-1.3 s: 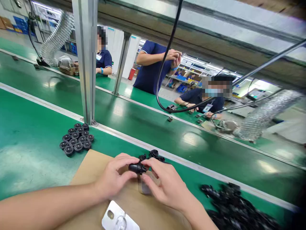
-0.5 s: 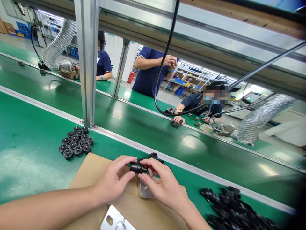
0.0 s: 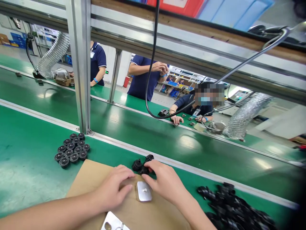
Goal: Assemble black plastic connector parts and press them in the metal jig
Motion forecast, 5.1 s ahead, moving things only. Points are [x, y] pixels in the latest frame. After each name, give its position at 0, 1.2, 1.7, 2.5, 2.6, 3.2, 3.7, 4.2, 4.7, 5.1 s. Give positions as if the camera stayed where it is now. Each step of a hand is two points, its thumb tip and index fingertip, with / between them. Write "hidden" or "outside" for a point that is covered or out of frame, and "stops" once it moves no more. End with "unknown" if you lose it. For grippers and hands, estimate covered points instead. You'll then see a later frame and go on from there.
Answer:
black plastic connector assembly: [145, 170] [140, 165] stops
black plastic connector housing: hidden hidden [180, 181] [165, 168] [162, 167] [141, 178] [139, 179] stops
left hand: [130, 187]/[137, 180] [87, 135]/[84, 135] [97, 141]/[95, 138] [127, 191]/[133, 172] [127, 190]/[131, 180] [134, 183]/[136, 173] stops

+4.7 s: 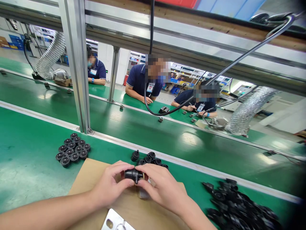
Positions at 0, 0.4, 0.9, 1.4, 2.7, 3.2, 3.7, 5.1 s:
round black plastic cap: [129, 174] [129, 175] [128, 173] [129, 174] [133, 183] [134, 184] [137, 188] [137, 187]
black plastic connector housing: [137, 176] [137, 176] [136, 173] [136, 175] [141, 189] [142, 190] [143, 195] [144, 193]
left hand: [133, 181]/[137, 170] [133, 182]/[136, 171] [131, 178]/[135, 169] [134, 182]/[136, 171] [138, 196]/[138, 184] [139, 194]/[139, 181] [142, 196]/[142, 189] [141, 192]/[140, 182]
right hand: [140, 179]/[135, 171] [141, 177]/[136, 174] [137, 179]/[132, 171] [139, 178]/[136, 175] [144, 192]/[138, 184] [141, 194]/[140, 182] [149, 194]/[139, 187] [149, 194]/[139, 185]

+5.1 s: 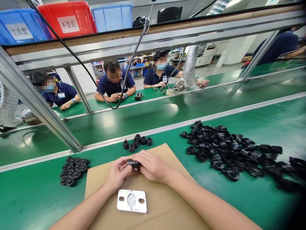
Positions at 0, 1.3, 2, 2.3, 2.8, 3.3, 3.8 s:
black plastic connector housing: [136, 165] [135, 165] [139, 163] [137, 160] stops
left hand: [133, 166]/[133, 161] [130, 160]/[133, 167] [135, 169]/[133, 163] [133, 166]/[131, 158] [131, 164]/[130, 155] stops
right hand: [140, 164]/[131, 162] [136, 165]/[129, 163] [134, 167]/[133, 164] [141, 164]/[134, 153] [138, 164]/[134, 158] [138, 163]/[135, 157] [139, 161]/[137, 154]

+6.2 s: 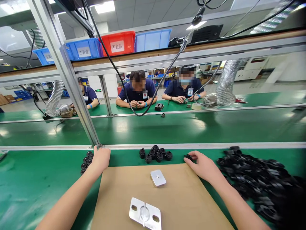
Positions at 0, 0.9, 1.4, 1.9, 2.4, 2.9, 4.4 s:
black plastic connector housing: [190, 158] [160, 168] [152, 177] [153, 177] [153, 178] stops
left hand: [106, 159]/[109, 157] [153, 185]/[149, 174] [152, 183]/[153, 173] [148, 181]/[149, 167] [148, 182]/[147, 165] stops
right hand: [185, 158]/[188, 156] [164, 170]/[161, 164] [157, 183]/[153, 176] [158, 183]/[153, 173] [158, 183]/[152, 174] [159, 183]/[152, 174] [163, 180]/[155, 171]

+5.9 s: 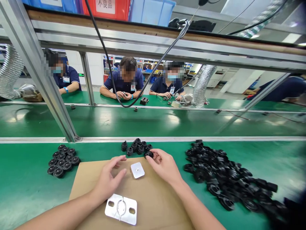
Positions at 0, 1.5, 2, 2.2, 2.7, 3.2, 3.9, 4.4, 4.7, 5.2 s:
black plastic connector housing: [150, 155] [146, 147] stops
round black plastic cap: hidden hidden [80, 140] [116, 164] [126, 168] [129, 175] [127, 173] [128, 175] stops
black plastic connector housing: hidden [171, 154] [173, 154] [166, 149] [143, 166] [137, 175] [134, 173] [135, 176] stops
left hand: [125, 169]/[126, 157] [73, 139]/[64, 143] [82, 142]/[84, 141] [114, 165]/[122, 158] [128, 174]/[129, 164] [131, 181]/[132, 170] [132, 179]/[134, 168] [132, 183]/[132, 171] [132, 182]/[133, 171] [133, 184]/[134, 172]
right hand: [148, 156]/[149, 153] [168, 153]/[170, 148] [170, 156]/[172, 149] [163, 153]/[166, 145] [142, 172]/[143, 161] [137, 182]/[136, 170] [140, 175]/[134, 170] [142, 175]/[132, 172] [140, 178]/[133, 171] [140, 182]/[135, 175]

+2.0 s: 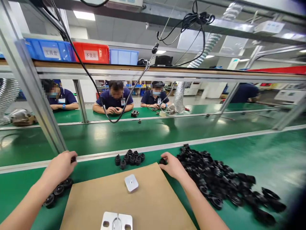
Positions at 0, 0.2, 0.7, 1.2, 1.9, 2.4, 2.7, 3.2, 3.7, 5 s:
round black plastic cap: [73, 159] [110, 179] [119, 182] [122, 188] [120, 186] [121, 188] [120, 189] [120, 190] [121, 190] [121, 185]
black plastic connector housing: [164, 162] [155, 157] [135, 178] [130, 187] [126, 184] [128, 188] [127, 188] [127, 189] [128, 188] [129, 186]
left hand: [75, 161]/[77, 160] [108, 181]/[115, 172] [122, 188]/[122, 178] [125, 194]/[124, 182] [125, 191]/[126, 180] [126, 197]/[126, 184] [125, 195]/[125, 183] [126, 197]/[126, 183] [126, 197]/[126, 183] [120, 190]/[121, 174]
right hand: [161, 164]/[162, 157] [153, 161]/[155, 154] [135, 183]/[135, 172] [131, 195]/[129, 181] [132, 186]/[126, 181] [135, 186]/[125, 184] [132, 189]/[125, 183] [133, 194]/[128, 187] [131, 194]/[130, 187] [134, 189]/[127, 181]

